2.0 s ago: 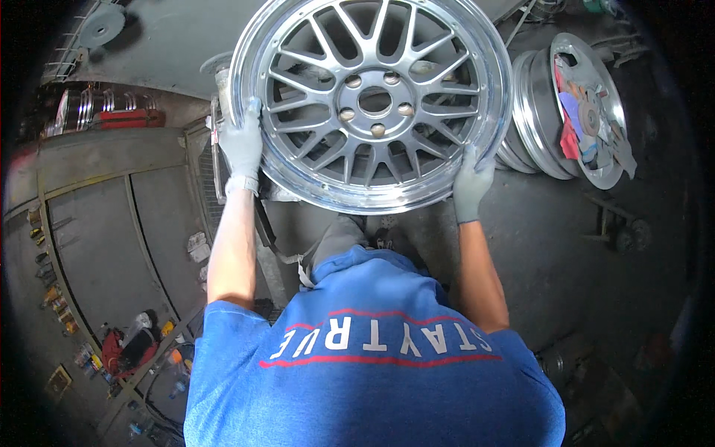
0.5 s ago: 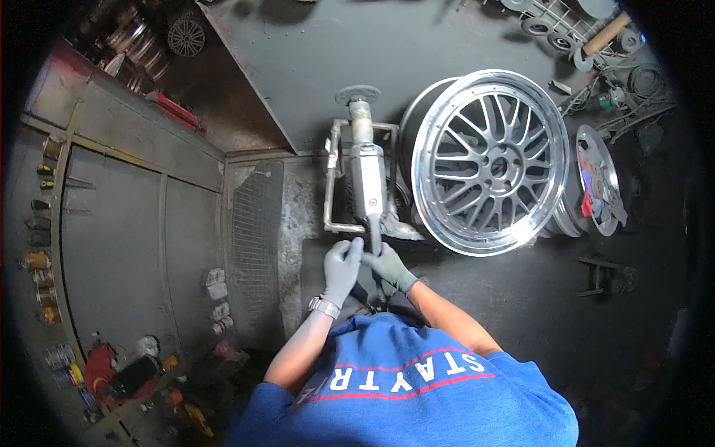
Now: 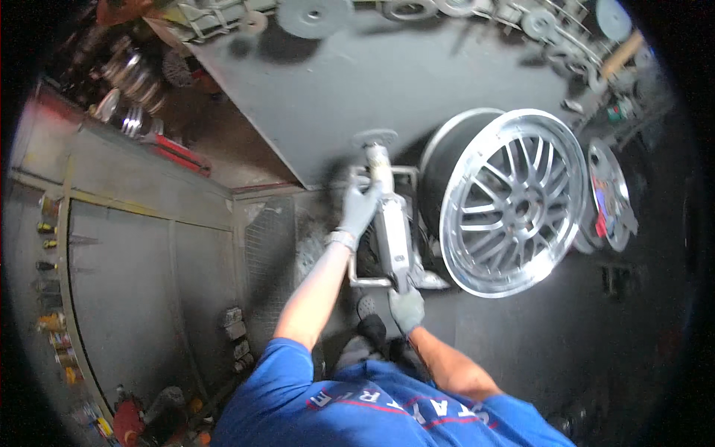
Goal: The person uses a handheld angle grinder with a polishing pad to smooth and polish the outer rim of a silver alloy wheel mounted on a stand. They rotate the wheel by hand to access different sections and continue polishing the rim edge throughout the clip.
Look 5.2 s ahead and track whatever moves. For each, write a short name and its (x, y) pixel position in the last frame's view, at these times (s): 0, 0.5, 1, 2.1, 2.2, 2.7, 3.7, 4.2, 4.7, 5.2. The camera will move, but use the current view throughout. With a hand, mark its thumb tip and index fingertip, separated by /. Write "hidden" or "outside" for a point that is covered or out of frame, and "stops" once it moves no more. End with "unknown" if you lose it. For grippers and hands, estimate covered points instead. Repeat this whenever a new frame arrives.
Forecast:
grey handheld grinder with polishing disc: (390, 221) (380, 225) (407, 325) (564, 328) (563, 328) (543, 340) (561, 324) (566, 311) (533, 346) (562, 316)
left hand: (377, 185)/(368, 183) (381, 173)/(377, 157) (375, 282)/(377, 256) (536, 279)/(530, 274) (537, 279)/(530, 272) (528, 284)/(521, 277) (538, 270)/(533, 265) (549, 265)/(544, 260) (518, 288)/(508, 274) (545, 269)/(537, 261)
right hand: (390, 290)/(401, 290) (385, 293)/(393, 283) (432, 355)/(435, 330) (541, 369)/(540, 360) (542, 368)/(541, 360) (524, 383)/(524, 376) (549, 366)/(548, 357) (567, 352)/(566, 339) (514, 386)/(512, 377) (559, 356)/(558, 347)

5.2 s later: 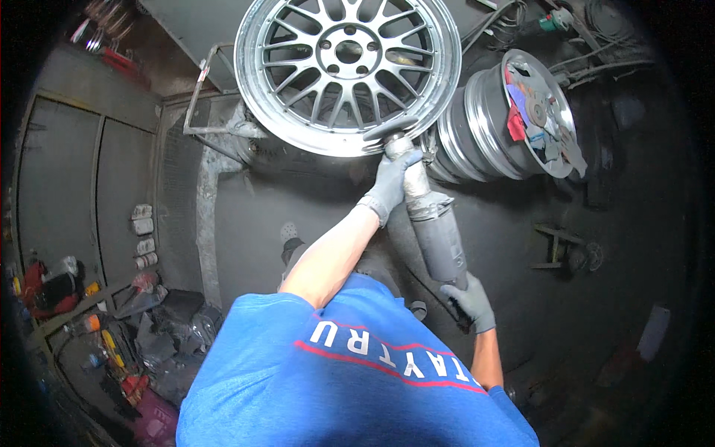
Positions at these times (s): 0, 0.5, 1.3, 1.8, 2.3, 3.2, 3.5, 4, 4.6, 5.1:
grey handheld grinder with polishing disc: (430, 210) (442, 207) (400, 224) (449, 195) (379, 219) (492, 157) (474, 176) (420, 205) (489, 166) (424, 212)
left hand: (417, 154)/(410, 145) (429, 148)/(423, 144) (395, 163)/(386, 153) (436, 137)/(426, 130) (378, 159)/(369, 145) (457, 103)/(452, 105) (446, 121)/(440, 121) (406, 151)/(392, 140) (457, 114)/(452, 115) (413, 152)/(404, 145)
right hand: (444, 288)/(447, 278) (458, 286)/(462, 272) (411, 302)/(413, 294) (467, 279)/(467, 270) (388, 302)/(388, 292) (531, 234)/(530, 219) (507, 258)/(506, 242) (446, 285)/(442, 278) (526, 243)/(525, 226) (441, 292)/(440, 283)

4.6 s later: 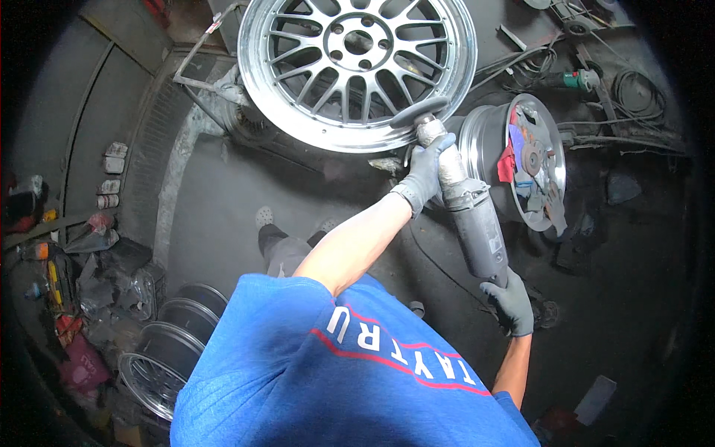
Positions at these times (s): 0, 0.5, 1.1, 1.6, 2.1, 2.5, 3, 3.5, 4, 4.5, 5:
grey handheld grinder with polishing disc: (467, 199) (385, 227) (382, 226) (487, 183) (424, 223) (320, 218) (264, 196) (258, 193) (249, 193) (272, 213) (338, 235)
left hand: (450, 137)/(445, 138) (392, 163)/(386, 153) (385, 162)/(376, 149) (466, 121)/(457, 121) (421, 159)/(412, 151) (342, 162)/(339, 148) (248, 148)/(253, 136) (214, 162)/(215, 147) (213, 158)/(213, 143) (252, 166)/(258, 150) (354, 171)/(348, 169)
right hand: (485, 287)/(488, 269) (383, 314)/(384, 304) (384, 313)/(385, 303) (511, 268)/(511, 248) (426, 312)/(429, 300) (305, 300)/(309, 289) (338, 247)/(342, 233) (452, 44)/(467, 55) (438, 116)/(439, 128) (316, 268)/(313, 265) (332, 326)/(336, 322)

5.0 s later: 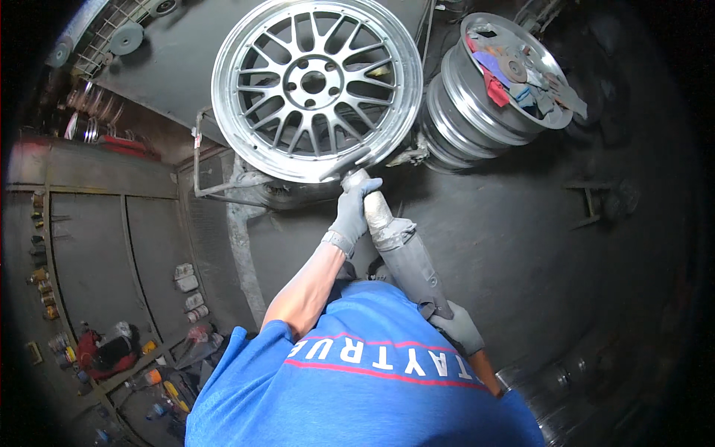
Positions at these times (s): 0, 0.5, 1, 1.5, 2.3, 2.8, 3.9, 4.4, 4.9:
grey handheld grinder with polishing disc: (395, 238) (431, 207) (376, 239) (360, 243) (471, 176) (387, 240) (456, 187) (388, 234) (389, 235)
left hand: (375, 181)/(371, 182) (404, 149)/(406, 155) (371, 180)/(370, 181) (356, 185)/(354, 182) (431, 127)/(431, 129) (376, 182)/(374, 181) (421, 131)/(417, 133) (375, 174)/(372, 171) (374, 176)/(369, 172)
right hand: (431, 317)/(434, 312) (478, 298)/(484, 294) (391, 337)/(397, 327) (374, 338)/(376, 329) (536, 259)/(533, 246) (409, 334)/(409, 328) (517, 282)/(515, 275) (412, 334)/(410, 326) (425, 329)/(423, 325)

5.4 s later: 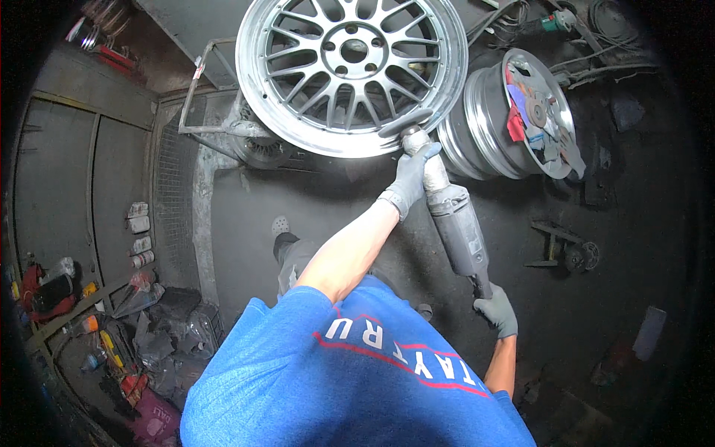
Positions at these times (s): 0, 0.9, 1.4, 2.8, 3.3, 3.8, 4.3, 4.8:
grey handheld grinder with polishing disc: (449, 206) (335, 224) (437, 209) (304, 226) (306, 230) (288, 231) (340, 233) (410, 216)
left hand: (437, 147)/(431, 145) (347, 164)/(341, 158) (429, 148)/(426, 148) (271, 189)/(273, 178) (262, 213)/(255, 201) (258, 202)/(257, 190) (340, 176)/(338, 171) (406, 155)/(403, 161)
right hand: (478, 304)/(478, 296) (330, 319)/(329, 316) (457, 311)/(458, 303) (436, 160)/(443, 160) (443, 41)/(454, 48) (379, 196)/(374, 202) (361, 317)/(363, 309) (422, 315)/(428, 307)

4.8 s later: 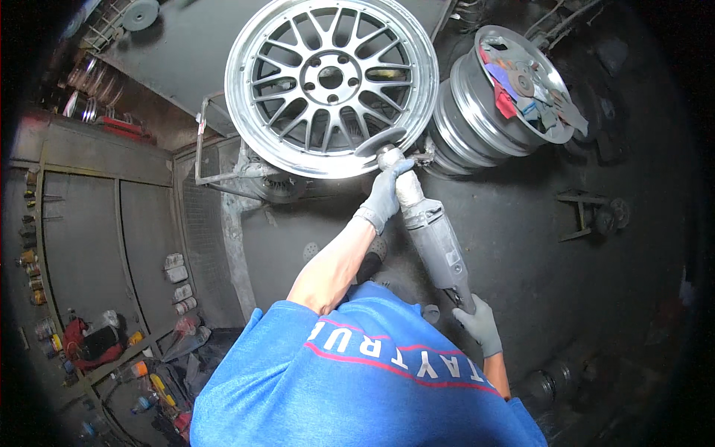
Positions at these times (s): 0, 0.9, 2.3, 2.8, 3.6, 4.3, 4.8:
grey handheld grinder with polishing disc: (425, 219) (336, 242) (353, 243) (391, 237) (406, 239) (413, 234) (486, 175)
left hand: (408, 162)/(407, 169) (343, 185)/(341, 182) (357, 187)/(355, 185) (386, 181)/(382, 178) (392, 182)/(390, 183) (401, 177)/(398, 175) (447, 126)/(453, 128)
right hand: (456, 313)/(461, 304) (337, 334)/(337, 329) (359, 336)/(357, 330) (409, 330)/(408, 325) (433, 324)/(429, 315) (443, 326)/(442, 322) (545, 260)/(543, 244)

